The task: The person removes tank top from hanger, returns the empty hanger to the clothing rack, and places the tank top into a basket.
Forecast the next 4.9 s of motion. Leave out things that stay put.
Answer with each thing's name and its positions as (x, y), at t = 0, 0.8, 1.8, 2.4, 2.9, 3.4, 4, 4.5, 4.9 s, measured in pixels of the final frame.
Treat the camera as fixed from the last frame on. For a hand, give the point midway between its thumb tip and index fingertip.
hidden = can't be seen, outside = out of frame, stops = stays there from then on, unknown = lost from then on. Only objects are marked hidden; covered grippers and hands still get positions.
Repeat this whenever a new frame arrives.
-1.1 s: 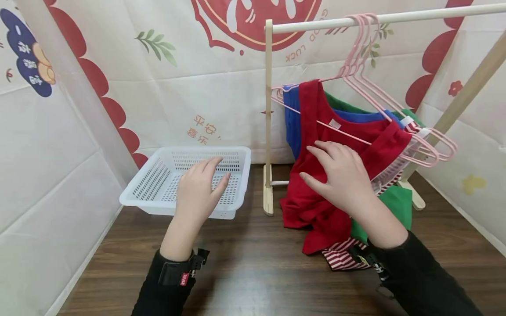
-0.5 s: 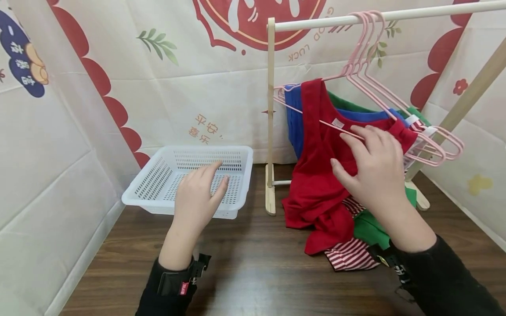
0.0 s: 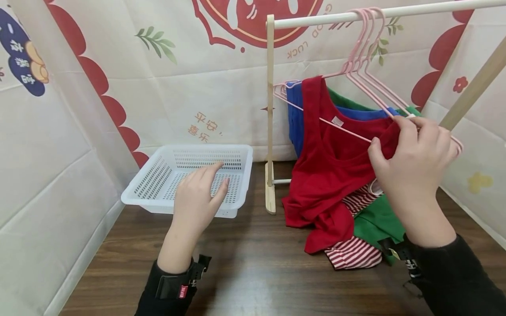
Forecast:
red tank top: (332, 169) (329, 168) (336, 176) (341, 179) (345, 178) (345, 179) (342, 178) (330, 189) (326, 197)
pink hanger: (354, 105) (351, 104) (359, 95) (374, 103) (387, 104) (392, 104) (381, 108) (336, 130) (309, 151)
left hand: (232, 171) (227, 169) (225, 172) (222, 172) (218, 172) (211, 170) (208, 170) (219, 172) (224, 170)
right hand: (396, 126) (401, 131) (414, 127) (430, 137) (440, 143) (440, 147) (432, 150) (403, 158) (383, 167)

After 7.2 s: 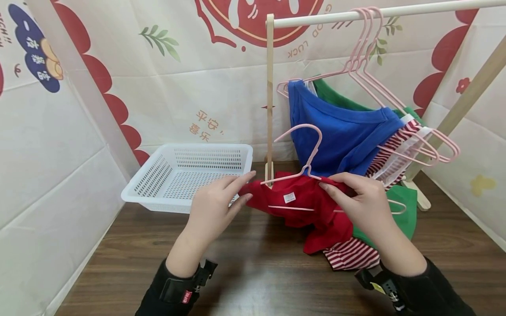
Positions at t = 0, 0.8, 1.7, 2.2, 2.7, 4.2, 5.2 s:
pink hanger: (304, 191) (319, 185) (331, 180) (332, 176) (334, 176) (306, 176) (263, 161)
left hand: (261, 185) (251, 184) (236, 176) (228, 175) (233, 178) (226, 180) (181, 168)
right hand: (334, 185) (348, 177) (360, 170) (361, 169) (362, 169) (351, 174) (354, 167)

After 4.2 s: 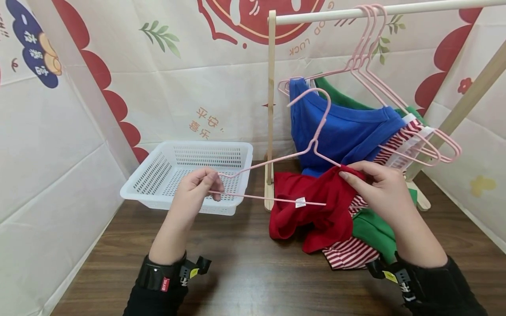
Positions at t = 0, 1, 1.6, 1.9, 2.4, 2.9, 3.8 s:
pink hanger: (307, 176) (264, 159) (251, 155) (247, 150) (260, 158) (276, 167) (297, 167)
left hand: (226, 179) (181, 166) (171, 166) (166, 166) (177, 167) (188, 170) (197, 167)
right hand: (352, 174) (355, 166) (361, 164) (360, 165) (354, 162) (345, 179) (378, 186)

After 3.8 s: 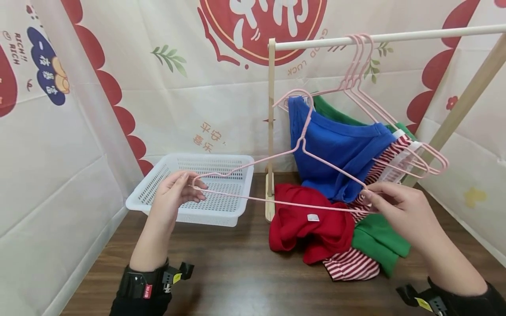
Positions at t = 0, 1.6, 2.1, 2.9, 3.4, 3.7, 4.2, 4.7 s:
pink hanger: (296, 176) hidden (359, 133) (338, 115) (323, 115) stops
left hand: (203, 177) (252, 203) (257, 204) (271, 206) (276, 208) (276, 208) (278, 209) (287, 213)

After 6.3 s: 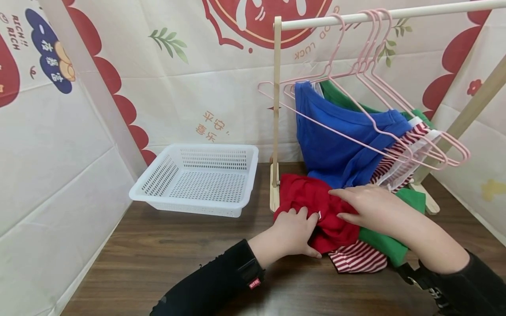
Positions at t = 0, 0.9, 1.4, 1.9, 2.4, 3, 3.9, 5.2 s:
red tank top: (320, 211) (315, 206) (298, 201) (287, 192) (288, 208) (295, 212) (298, 213) (248, 152)
left hand: (327, 234) (311, 206) (294, 174) (278, 153) (289, 178) (302, 212) (298, 211) (236, 152)
right hand: (342, 206) (349, 190) (351, 182) (347, 183) (339, 188) (334, 193) (332, 195) (328, 185)

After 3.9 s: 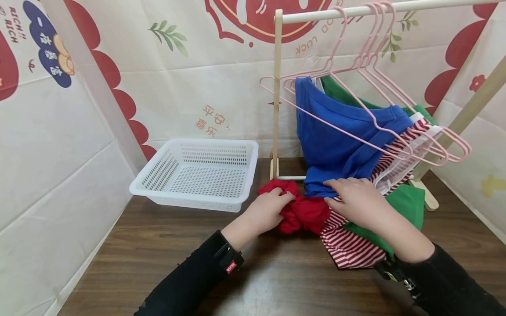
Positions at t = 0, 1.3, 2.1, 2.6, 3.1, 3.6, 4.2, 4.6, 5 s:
red tank top: (297, 209) (249, 150) (221, 162) (242, 159) (246, 160) (249, 158) (251, 157) (249, 148) (249, 148)
left hand: (297, 207) (236, 148) (217, 163) (229, 166) (235, 170) (240, 178) (240, 170) (254, 167) (272, 164)
right hand: (332, 191) (328, 181) (315, 186) (314, 183) (313, 183) (314, 184) (314, 185) (311, 180) (316, 165)

